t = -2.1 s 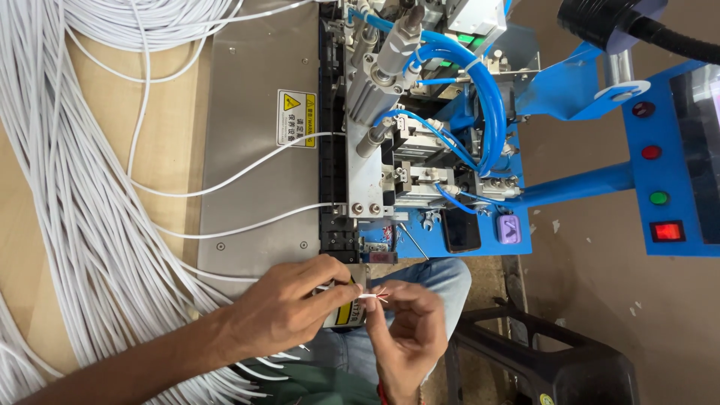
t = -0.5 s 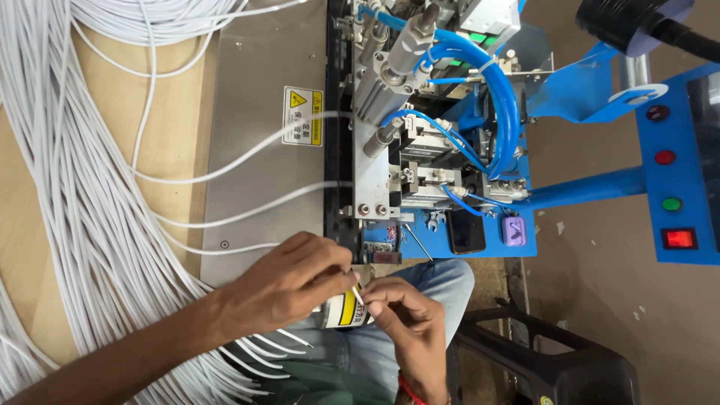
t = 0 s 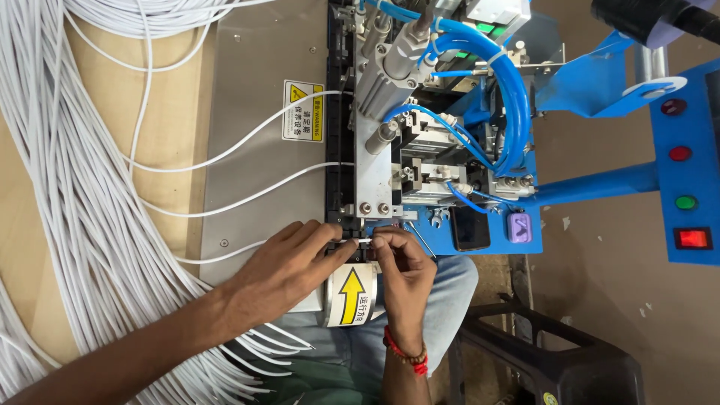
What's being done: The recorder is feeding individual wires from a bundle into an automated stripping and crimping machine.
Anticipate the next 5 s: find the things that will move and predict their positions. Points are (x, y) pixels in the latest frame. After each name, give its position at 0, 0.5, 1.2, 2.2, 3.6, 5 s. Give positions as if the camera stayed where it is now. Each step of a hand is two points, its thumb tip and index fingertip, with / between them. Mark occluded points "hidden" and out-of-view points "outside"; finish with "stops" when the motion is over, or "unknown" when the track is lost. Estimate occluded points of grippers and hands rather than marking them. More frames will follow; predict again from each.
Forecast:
white cable: (225, 256) (225, 249) (226, 259) (263, 246) stops
white cable: hidden hidden hidden (298, 329) (231, 238) (228, 247)
left hand: (320, 267)/(348, 239) (321, 265)/(344, 237) (315, 267)/(339, 236) (317, 253)/(338, 238) (329, 292)/(351, 278) (340, 288)/(344, 283)
right hand: (378, 242)/(376, 236) (382, 242)/(375, 241) (376, 235)/(372, 232) (307, 347)/(311, 329) (378, 291)/(390, 278) (368, 286)/(381, 280)

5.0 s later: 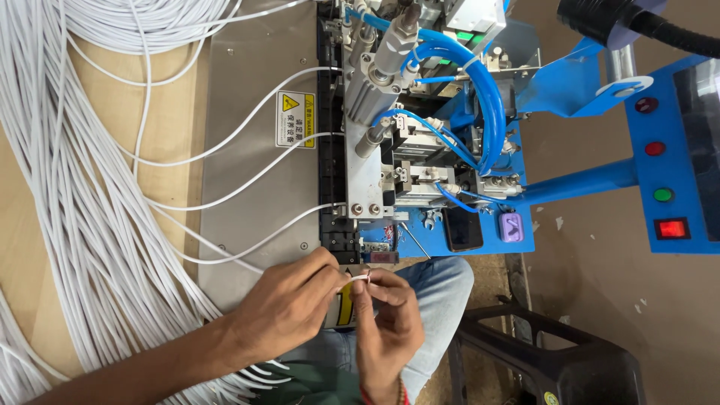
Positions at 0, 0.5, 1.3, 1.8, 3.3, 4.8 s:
white cable: (225, 253) (224, 253) (228, 232) (227, 237) (220, 255) (261, 225)
left hand: (335, 290)/(338, 285) (321, 286)/(336, 277) (317, 277)/(344, 256) (307, 268)/(333, 243) (304, 268)/(326, 242) (310, 237)/(304, 218)
right hand: (363, 288)/(375, 282) (374, 297)/(369, 287) (374, 255)/(371, 250) (370, 245)/(367, 240) (372, 246)/(369, 245) (343, 306)/(345, 295)

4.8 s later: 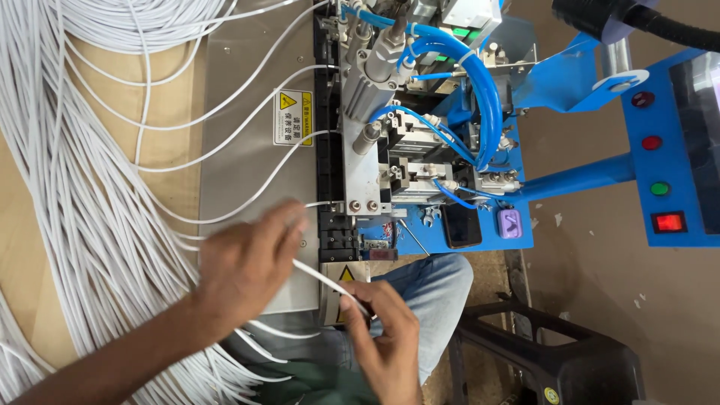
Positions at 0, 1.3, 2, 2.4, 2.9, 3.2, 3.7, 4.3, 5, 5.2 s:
white cable: (315, 273) (226, 268) (227, 271) (225, 265) (223, 258) (223, 257) (224, 246) (224, 256) (219, 256) (258, 234)
white cable: hidden hidden hidden hidden hidden hidden hidden hidden (252, 341) (217, 251)
left hand: (307, 232)/(301, 213) (321, 299)/(349, 276) (332, 293)/(349, 272) (321, 279)/(349, 253) (310, 264)/(339, 235) (309, 263)/(335, 237) (308, 260)/(334, 234) (307, 266)/(328, 235) (311, 242)/(326, 217) (331, 269)/(338, 231)
right hand: (341, 301)/(343, 289) (366, 292)/(375, 275) (368, 289)/(378, 281) (380, 271)/(373, 261) (371, 239)/(368, 233) (372, 238)/(368, 237) (373, 243)/(368, 236) (373, 234)/(370, 235) (273, 356)/(275, 346) (310, 335)/(310, 321)

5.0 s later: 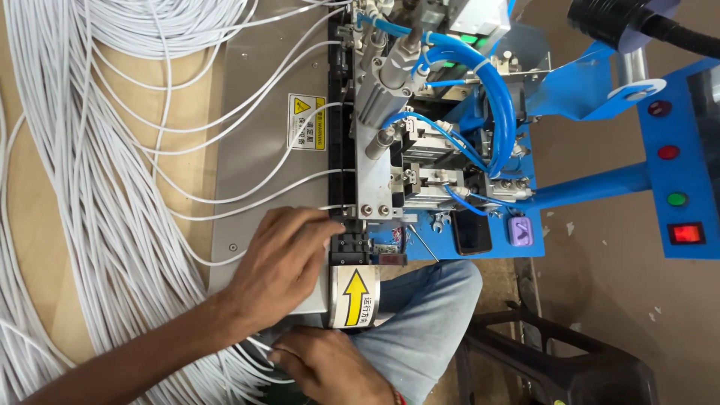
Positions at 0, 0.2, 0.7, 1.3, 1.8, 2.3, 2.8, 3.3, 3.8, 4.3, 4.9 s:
white cable: (231, 260) (269, 239) stops
white cable: (259, 344) (228, 255) (238, 273) (237, 279) (238, 276) (237, 285) (237, 269) (229, 265) (227, 261) (230, 262) (219, 253)
left hand: (320, 247)/(335, 223) (339, 275)/(347, 238) (349, 288)/(358, 265) (335, 298)/(364, 278) (346, 306)/(367, 283) (335, 294)/(355, 276) (334, 287)/(361, 263) (316, 266)/(344, 240) (322, 267)/(344, 238) (321, 268)/(344, 239) (304, 236)/(325, 213)
right hand: (279, 360)/(282, 350) (317, 340)/(317, 326) (376, 292)/(385, 278) (378, 296)/(387, 278) (380, 294)/(392, 285) (378, 304)/(384, 283) (382, 279)/(379, 273) (378, 243)/(374, 240) (380, 248)/(376, 244) (375, 242)/(372, 236) (273, 365)/(274, 345)

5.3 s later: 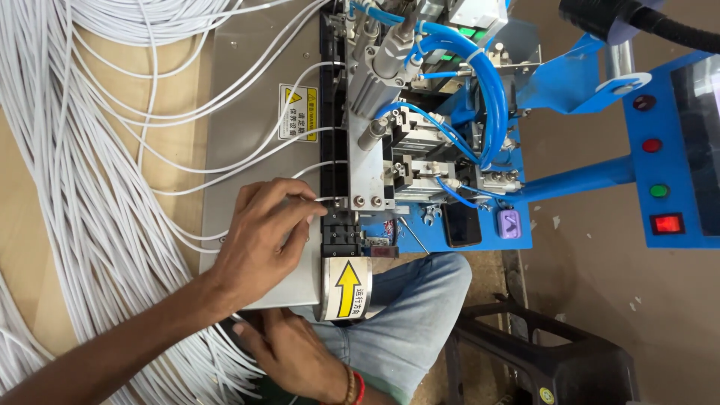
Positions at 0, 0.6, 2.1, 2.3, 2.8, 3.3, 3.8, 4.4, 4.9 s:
white cable: (212, 251) (268, 230) stops
white cable: hidden (254, 363) (232, 256) (232, 256) (231, 254) (224, 251) (227, 234) stops
left hand: (303, 224)/(320, 212) (334, 281)/(354, 248) (347, 293)/(361, 279) (346, 292)/(357, 280) (335, 289)/(349, 278) (326, 273)/(340, 262) (319, 260)/(340, 234) stops
right hand: (239, 333)/(249, 322) (247, 381)/(248, 364) (366, 291)/(380, 276) (369, 289)/(387, 271) (362, 293)/(372, 276) (373, 278)/(369, 268) (372, 237)/(369, 233) (374, 233)/(367, 234) (373, 235)/(368, 229)

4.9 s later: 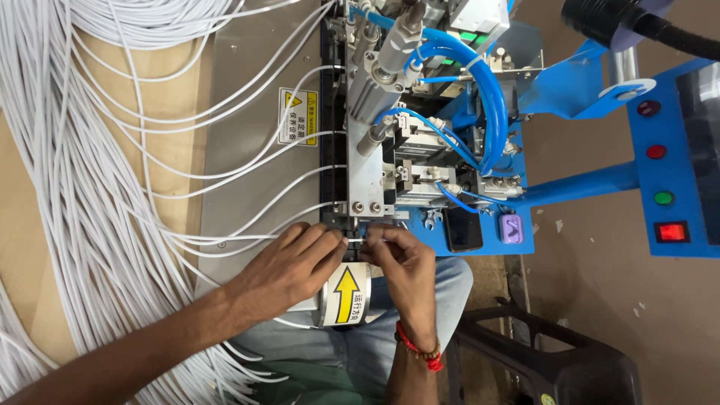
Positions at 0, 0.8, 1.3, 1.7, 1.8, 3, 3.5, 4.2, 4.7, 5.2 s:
white cable: (225, 237) (220, 243) (215, 249) (211, 235) (247, 221) stops
white cable: (143, 135) (143, 135) (143, 135) (152, 154) (151, 161) (177, 172) (179, 172) (155, 175) (160, 173) (162, 174)
left hand: (316, 265)/(337, 242) (322, 242)/(323, 228) (323, 244)/(320, 232) (310, 224)/(312, 207) (323, 246)/(325, 231) (331, 291)/(350, 277) (328, 284)/(346, 272) (309, 267)/(342, 234) (312, 260)/(335, 233) (314, 262)/(334, 236)
right hand: (373, 239)/(368, 233) (372, 236)/(367, 233) (374, 241)/(373, 243) (299, 340)/(305, 323) (316, 325)/(323, 311) (368, 283)/(383, 273) (371, 290)/(373, 276) (372, 243)/(370, 237) (374, 234)/(369, 237) (372, 241)/(369, 237)

